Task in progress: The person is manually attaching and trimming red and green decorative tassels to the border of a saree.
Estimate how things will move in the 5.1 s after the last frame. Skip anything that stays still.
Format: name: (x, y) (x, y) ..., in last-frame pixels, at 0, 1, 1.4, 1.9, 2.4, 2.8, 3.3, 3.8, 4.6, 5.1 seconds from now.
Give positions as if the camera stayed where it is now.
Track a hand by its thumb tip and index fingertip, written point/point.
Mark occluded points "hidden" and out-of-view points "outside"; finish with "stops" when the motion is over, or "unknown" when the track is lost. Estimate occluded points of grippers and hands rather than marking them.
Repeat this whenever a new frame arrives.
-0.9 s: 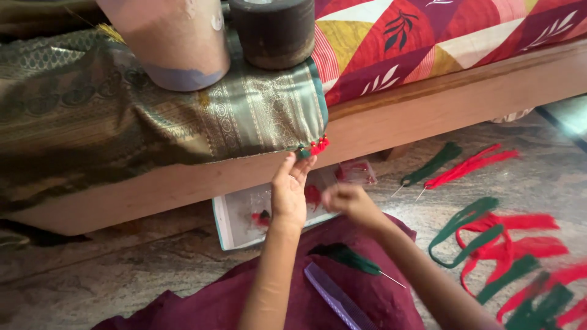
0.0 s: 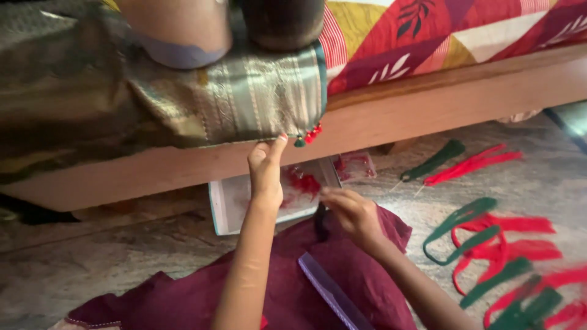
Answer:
dark green thread bundle with needle: (321, 220) (301, 200) (293, 192) (294, 180) (301, 181) (310, 187) (307, 166) (310, 175) (305, 168) (302, 123)
left hand: (282, 138)/(284, 137) (283, 140)/(289, 144) (283, 141)/(289, 142) (288, 143)/(291, 145) (292, 126)/(297, 127) (294, 124)/(303, 127) (298, 149)/(285, 145) (305, 135)/(315, 129) (299, 137)/(312, 132) (289, 144)/(307, 134)
right hand: (332, 208)/(326, 199) (296, 154)/(292, 148) (295, 153)/(291, 148) (297, 154)/(315, 122) (299, 151)/(298, 144) (301, 147)/(301, 143) (309, 149)/(305, 144) (311, 121)/(307, 119) (313, 111)/(305, 109) (314, 27)/(314, 29)

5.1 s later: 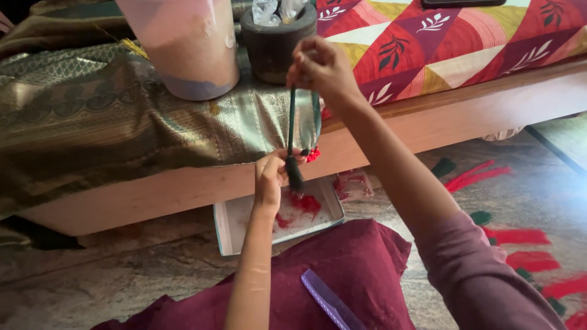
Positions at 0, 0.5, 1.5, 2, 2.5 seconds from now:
dark green thread bundle with needle: (291, 142) (287, 106) (297, 197) (297, 186) (301, 168)
left hand: (280, 161)/(298, 152) (279, 159)/(297, 152) (286, 163)/(277, 166) (290, 173)/(283, 176) (286, 160)/(292, 161)
right hand: (297, 54)/(297, 55) outside/(290, 14) (302, 247)/(303, 249) (290, 160)/(285, 164) (295, 170)/(294, 169)

